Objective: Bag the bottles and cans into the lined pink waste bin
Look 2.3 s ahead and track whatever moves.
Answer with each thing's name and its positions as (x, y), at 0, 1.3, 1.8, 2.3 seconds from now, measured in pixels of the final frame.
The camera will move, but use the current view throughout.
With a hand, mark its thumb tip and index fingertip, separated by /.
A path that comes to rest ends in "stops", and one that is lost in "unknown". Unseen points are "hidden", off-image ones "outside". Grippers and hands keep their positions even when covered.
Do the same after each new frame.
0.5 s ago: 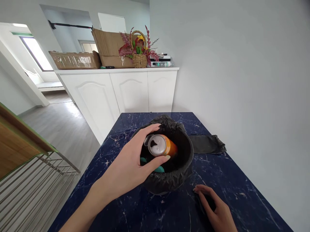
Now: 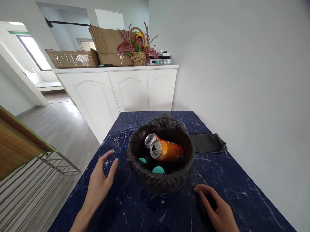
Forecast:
left hand: (117, 161)/(113, 151) (122, 183)/(120, 168) (125, 160)/(139, 173) (119, 149)/(123, 148)
right hand: (199, 192)/(196, 188) (198, 191)/(197, 188) (194, 162)/(185, 159) (206, 144)/(199, 146)

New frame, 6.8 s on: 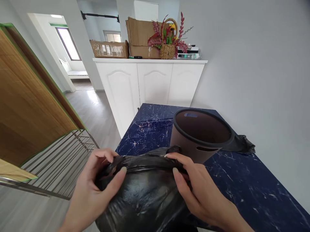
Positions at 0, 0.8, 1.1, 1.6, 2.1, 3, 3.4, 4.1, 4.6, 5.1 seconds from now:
black trash bag with bottles and cans: (148, 192) (151, 198) (154, 198) (154, 191) (152, 190) (148, 192) (149, 192) (153, 197) stops
left hand: (124, 167)/(111, 166) (154, 182)/(151, 175) (134, 168)/(136, 164) (142, 199)/(139, 176) (125, 178)/(124, 152) (94, 156)/(95, 173) (94, 155)/(96, 172) (130, 174)/(135, 186) (124, 171)/(131, 183) (137, 173)/(142, 189)
right hand: (175, 172)/(166, 156) (163, 167)/(152, 158) (138, 191)/(142, 154) (137, 179)/(140, 187) (141, 174)/(136, 183) (185, 168)/(179, 149) (185, 186)/(174, 165) (187, 178)/(173, 185) (184, 197)/(173, 179) (172, 164)/(167, 180)

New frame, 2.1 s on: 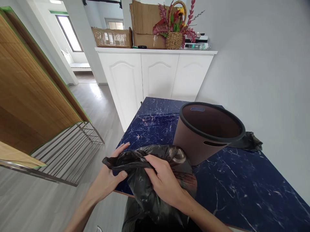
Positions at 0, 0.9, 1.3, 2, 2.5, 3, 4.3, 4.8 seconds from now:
black trash bag with bottles and cans: (156, 180) (154, 183) (154, 182) (157, 187) (160, 188) (159, 188) (159, 186) (151, 188)
left hand: (130, 168)/(128, 144) (98, 146)/(100, 162) (99, 145)/(101, 161) (135, 165)/(140, 177) (128, 162)/(136, 173) (142, 164)/(146, 179) (149, 195)/(167, 193) (163, 199)/(152, 161)
right hand: (145, 165)/(141, 173) (191, 161)/(185, 142) (190, 179)/(179, 158) (193, 170)/(178, 177) (189, 189)/(178, 171) (178, 157)/(172, 172) (141, 208)/(141, 164) unknown

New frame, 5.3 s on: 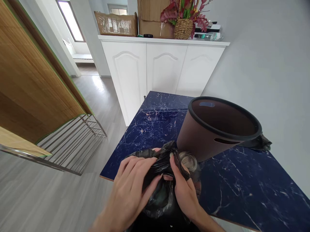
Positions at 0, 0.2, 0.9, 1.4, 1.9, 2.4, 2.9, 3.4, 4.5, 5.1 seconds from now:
black trash bag with bottles and cans: (161, 184) (162, 184) (165, 185) (170, 189) (173, 189) (171, 191) (170, 188) (162, 179) (155, 174) hidden
left hand: (155, 174)/(157, 161) (154, 176)/(163, 169) (157, 173)/(161, 171) (152, 170)/(159, 173) (162, 177)/(169, 171) (157, 171)/(162, 183) (170, 163)/(163, 185) (151, 148)/(155, 156) (136, 146)/(142, 151) (143, 137)/(149, 144)
right hand: (169, 159)/(161, 151) (165, 159)/(156, 152) (177, 156)/(161, 158) (174, 176)/(165, 174) (173, 171)/(175, 171) (177, 172)/(179, 175) (181, 169)/(176, 178) (178, 190)/(170, 189) (153, 174)/(148, 171) unknown

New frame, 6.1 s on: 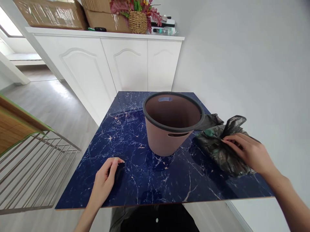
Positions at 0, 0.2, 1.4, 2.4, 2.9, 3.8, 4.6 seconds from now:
empty black trash bag: (211, 121) (211, 121) (211, 121) (192, 132) outside hidden outside
left hand: (118, 161)/(123, 163) (119, 161)/(123, 163) (122, 162)/(124, 163) (122, 166)/(124, 165) (136, 181)/(140, 175) (127, 225)/(134, 197) unknown
right hand: (225, 142)/(224, 141) (223, 143)/(222, 140) (174, 136)/(177, 127) (171, 148)/(175, 139) (215, 231)/(199, 211) (238, 209)/(219, 171) (198, 206)/(177, 187)

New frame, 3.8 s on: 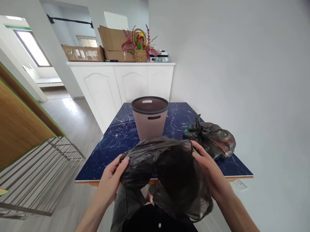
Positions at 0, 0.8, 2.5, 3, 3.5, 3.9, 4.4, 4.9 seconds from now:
empty black trash bag: (167, 174) (132, 163) hidden (93, 134) (147, 110) (141, 124) (138, 142) (144, 136)
right hand: (192, 152)/(189, 141) (169, 151)/(161, 151) (141, 166)/(130, 150) (142, 115)/(137, 96) unknown

